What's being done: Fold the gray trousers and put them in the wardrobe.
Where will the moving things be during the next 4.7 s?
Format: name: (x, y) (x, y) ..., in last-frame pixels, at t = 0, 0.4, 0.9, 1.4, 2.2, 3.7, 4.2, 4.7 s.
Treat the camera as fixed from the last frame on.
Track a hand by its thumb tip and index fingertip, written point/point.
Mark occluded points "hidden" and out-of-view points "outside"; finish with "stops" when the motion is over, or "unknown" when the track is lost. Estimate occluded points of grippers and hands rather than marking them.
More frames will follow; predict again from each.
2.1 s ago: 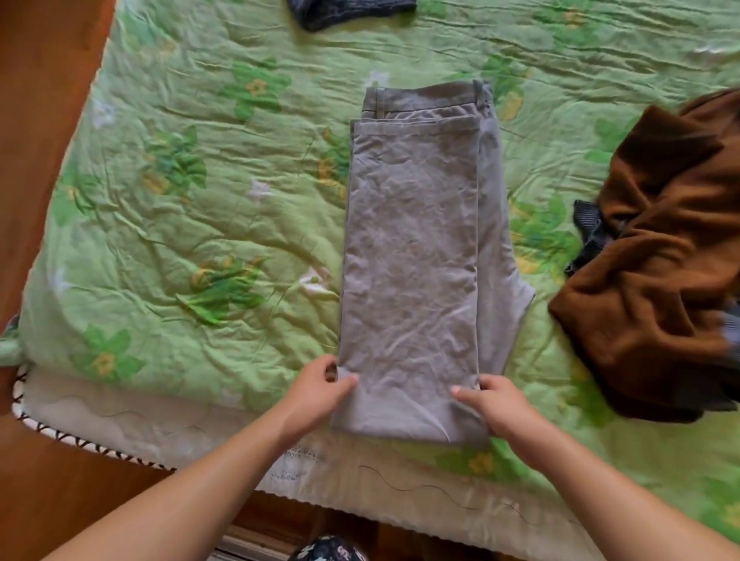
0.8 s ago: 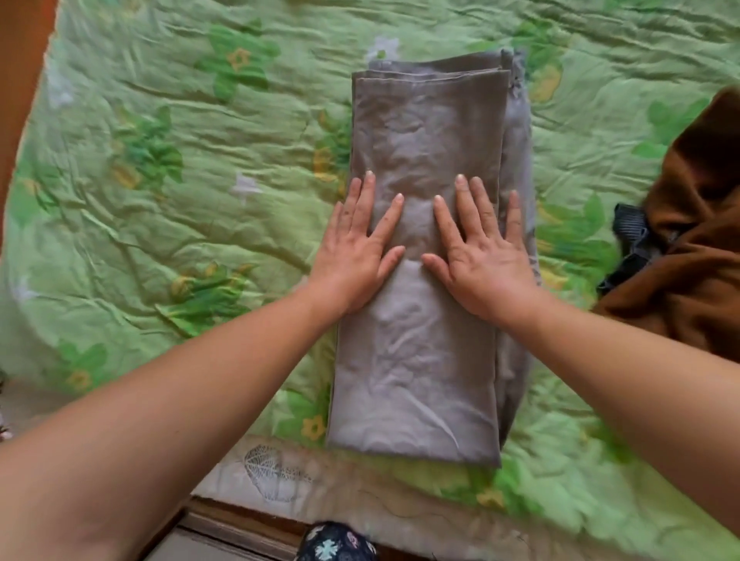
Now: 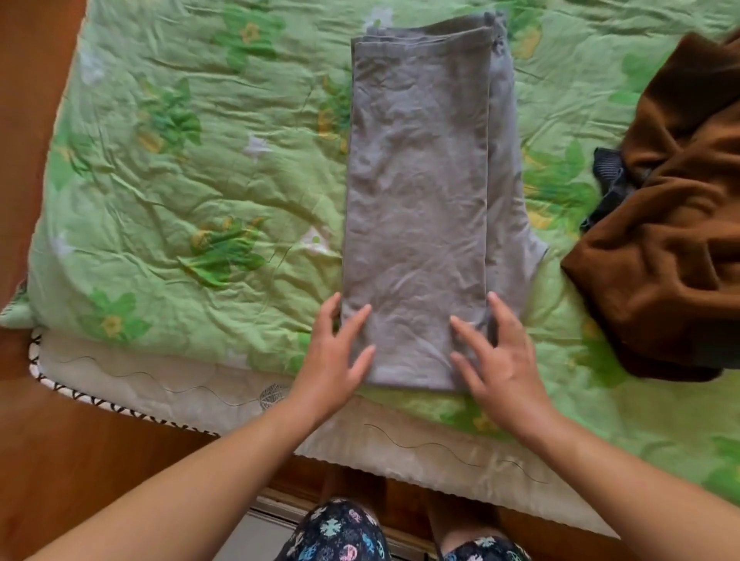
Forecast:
gray trousers: (428, 208) (430, 214) (441, 144) (437, 133) (429, 188) (437, 165) (437, 182) (459, 12)
left hand: (374, 346)/(369, 305) (331, 332)/(359, 302) (351, 152)/(360, 161) (366, 176)/(371, 151) (356, 224)/(367, 223) (390, 214)/(372, 170) (393, 112)/(389, 98) outside
right hand: (456, 353)/(457, 319) (513, 358)/(462, 316) (530, 179)/(525, 191) (499, 181)/(481, 166) (478, 234)/(472, 238) (446, 228)/(454, 183) (460, 117)/(469, 93) outside

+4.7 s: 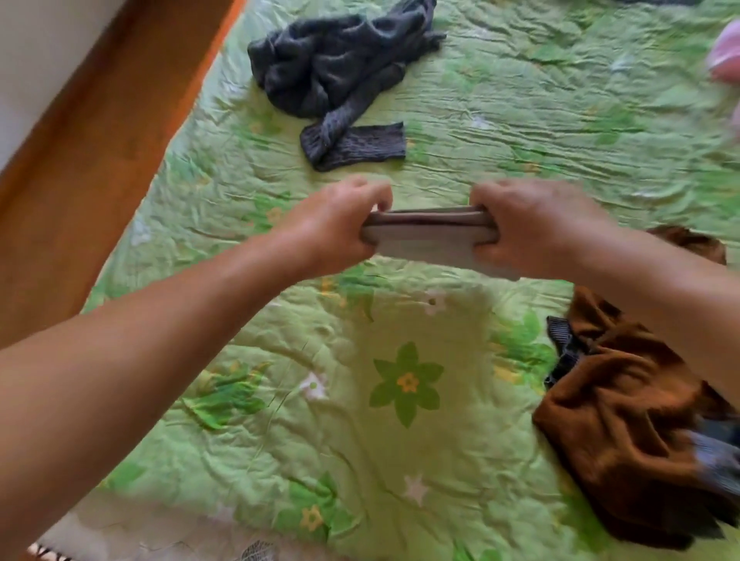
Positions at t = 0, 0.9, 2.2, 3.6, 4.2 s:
gray trousers: (430, 234) (423, 316) (439, 325) hidden hidden
left hand: (369, 243)/(382, 215) (408, 331)/(399, 294) (384, 333)/(383, 274) unknown
right hand: (474, 239)/(486, 217) (418, 332)/(428, 296) (476, 337)/(474, 288) unknown

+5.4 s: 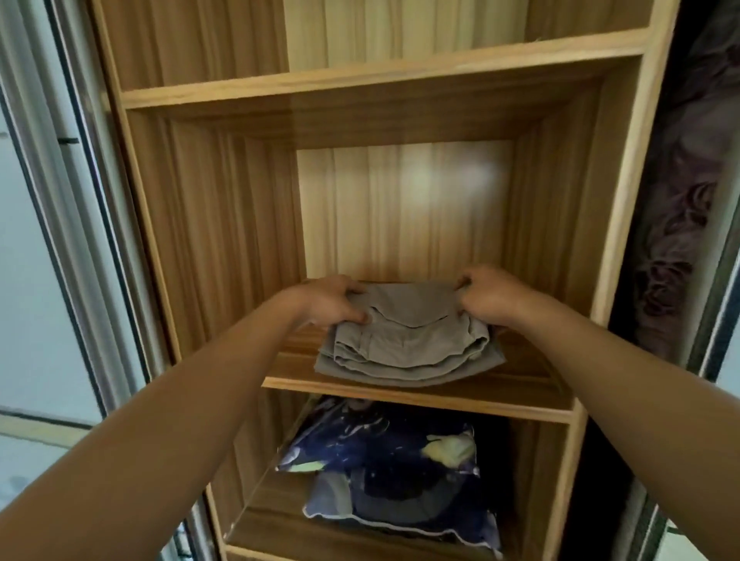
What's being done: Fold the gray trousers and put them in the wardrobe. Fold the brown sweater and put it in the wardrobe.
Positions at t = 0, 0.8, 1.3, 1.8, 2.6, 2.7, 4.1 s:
gray trousers: (409, 333) (430, 308) (440, 290) (438, 283) (397, 286) (397, 286) hidden
left hand: (373, 322)/(366, 293) (407, 339)/(417, 327) (423, 318)/(432, 291) (413, 312)/(418, 290) (454, 366)/(464, 359) (478, 396)/(487, 389) unknown
right hand: (457, 296)/(449, 294) (467, 345)/(451, 321) (471, 318)/(457, 294) (465, 316)/(458, 299) (498, 405)/(519, 414) (521, 460)/(554, 469) unknown

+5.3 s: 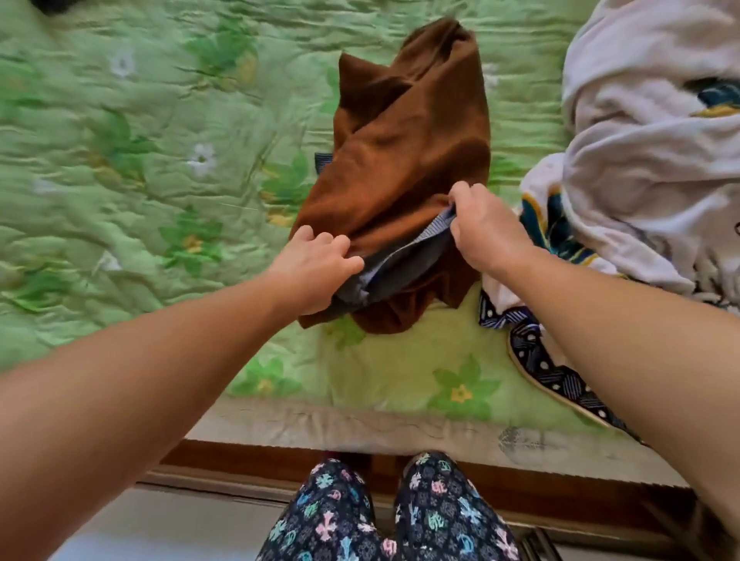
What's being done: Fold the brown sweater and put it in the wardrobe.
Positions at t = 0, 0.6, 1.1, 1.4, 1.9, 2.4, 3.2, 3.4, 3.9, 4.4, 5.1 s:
brown sweater: (399, 179) (256, 214) hidden hidden hidden hidden outside hidden hidden (188, 133) (276, 202)
left hand: (330, 285)/(350, 268) outside unknown
right hand: (459, 215)/(457, 205) (444, 50)/outside unknown

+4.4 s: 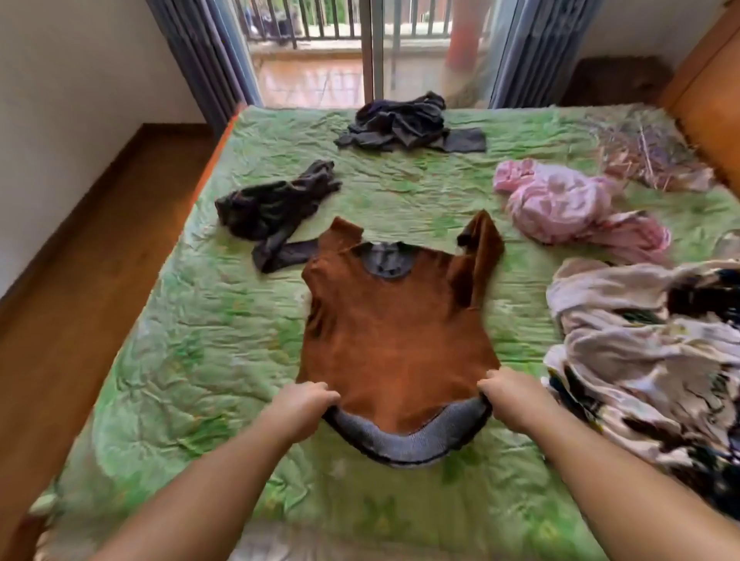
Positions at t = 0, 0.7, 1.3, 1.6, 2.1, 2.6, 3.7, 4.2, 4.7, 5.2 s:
brown sweater: (395, 341) (395, 379) (397, 371) (393, 365) (396, 363) (390, 363) (375, 362) (371, 373) (394, 388) (396, 379)
left hand: (314, 412)/(332, 408) (357, 474)/(346, 462) (314, 316)/(321, 297) (319, 297)/(320, 282) (330, 293)/(321, 278) (264, 316)/(232, 315) (222, 300)/(219, 302) (329, 377)/(349, 375) (357, 414)/(355, 404) (350, 432)/(351, 426)
right hand: (494, 396)/(485, 395) (429, 474)/(452, 470) (382, 340)/(390, 330) (344, 319)/(347, 292) (343, 325)/(348, 298) (344, 324)/(346, 297) (281, 333)/(283, 340) (353, 325)/(336, 356) (388, 429)/(381, 426) (391, 477)/(409, 477)

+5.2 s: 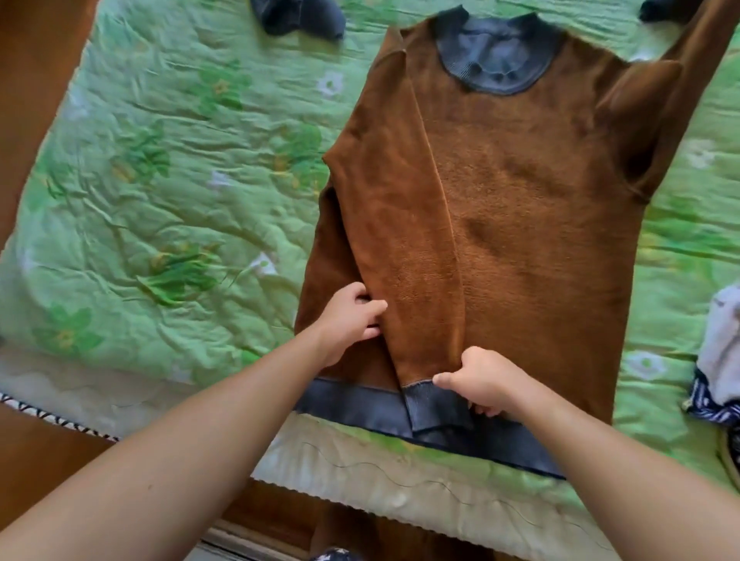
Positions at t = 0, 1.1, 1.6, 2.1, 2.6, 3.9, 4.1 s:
brown sweater: (476, 237) (459, 211) (471, 225) (458, 243) (491, 228) (523, 215) (488, 234)
left hand: (385, 305)/(386, 295) (320, 155)/(309, 139) (366, 179)/(352, 140) (423, 227)/(416, 183) (660, 93)/(678, 26) (576, 144)/(606, 123) (443, 233)/(474, 242)
right hand: (437, 375)/(464, 380) (386, 62)/(384, 29) (392, 183)/(402, 151) (554, 259)/(570, 236) (656, 156)/(668, 149) (646, 146)/(648, 126) (554, 294)/(535, 291)

